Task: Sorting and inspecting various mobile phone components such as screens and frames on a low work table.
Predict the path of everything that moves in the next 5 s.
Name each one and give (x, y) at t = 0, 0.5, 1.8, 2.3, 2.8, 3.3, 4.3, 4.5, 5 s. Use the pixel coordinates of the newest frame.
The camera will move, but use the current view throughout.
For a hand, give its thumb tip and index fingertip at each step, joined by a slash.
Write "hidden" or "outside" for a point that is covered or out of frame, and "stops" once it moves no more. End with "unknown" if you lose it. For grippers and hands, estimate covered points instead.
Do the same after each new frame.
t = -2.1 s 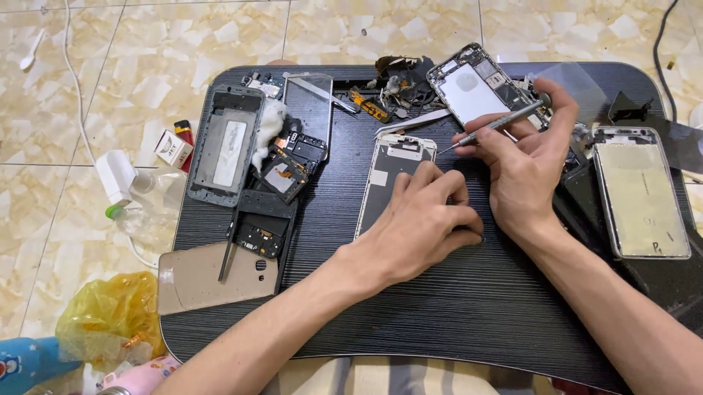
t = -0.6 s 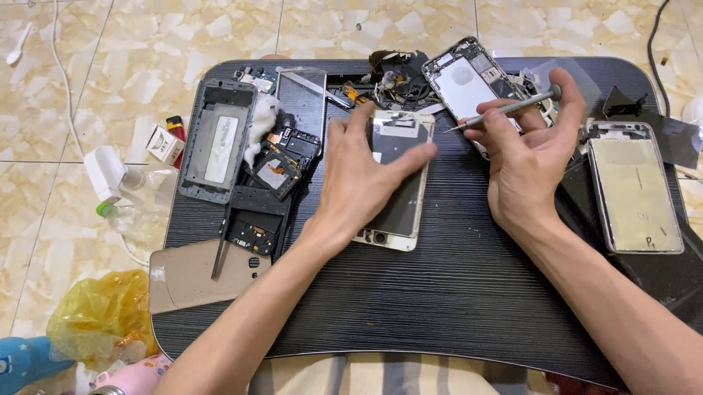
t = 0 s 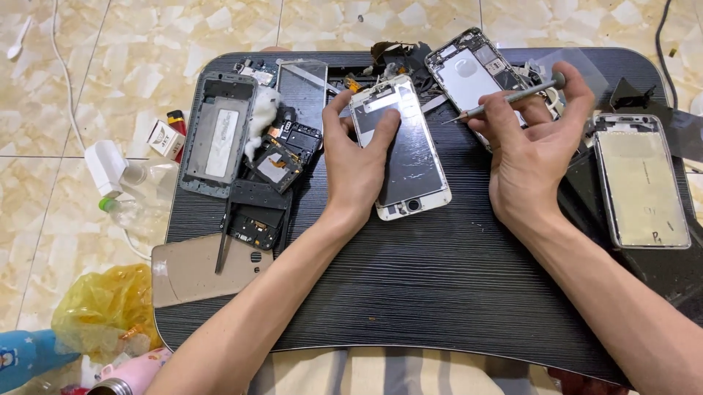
white-framed phone screen assembly: (400, 148) (394, 130) stops
gray precision screwdriver: (505, 100) (494, 102) (487, 104) (488, 104) (490, 99) (490, 101) stops
left hand: (395, 116)/(350, 91) (386, 123)/(357, 97) (372, 123)/(350, 96) (373, 124)/(348, 95) (372, 125)/(341, 94) (372, 123)/(341, 96) (376, 126)/(344, 99) stops
right hand: (492, 104)/(554, 63) (482, 107)/(539, 63) (476, 110)/(530, 68) (477, 109)/(531, 66) (473, 110)/(540, 55) (475, 114)/(533, 60) (471, 116)/(529, 63) (467, 113)/(529, 67) (465, 112)/(534, 55)

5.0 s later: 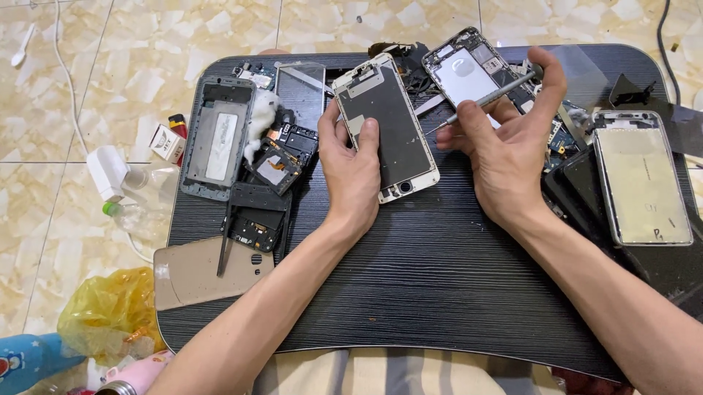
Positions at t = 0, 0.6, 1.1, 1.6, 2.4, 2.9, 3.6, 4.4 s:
right hand: (460, 109)/(529, 50) (468, 111)/(528, 55) (466, 113)/(525, 56) (466, 112)/(528, 55) (472, 103)/(532, 56) (473, 102)/(529, 56) (475, 113)/(528, 64) (478, 111)/(528, 66)

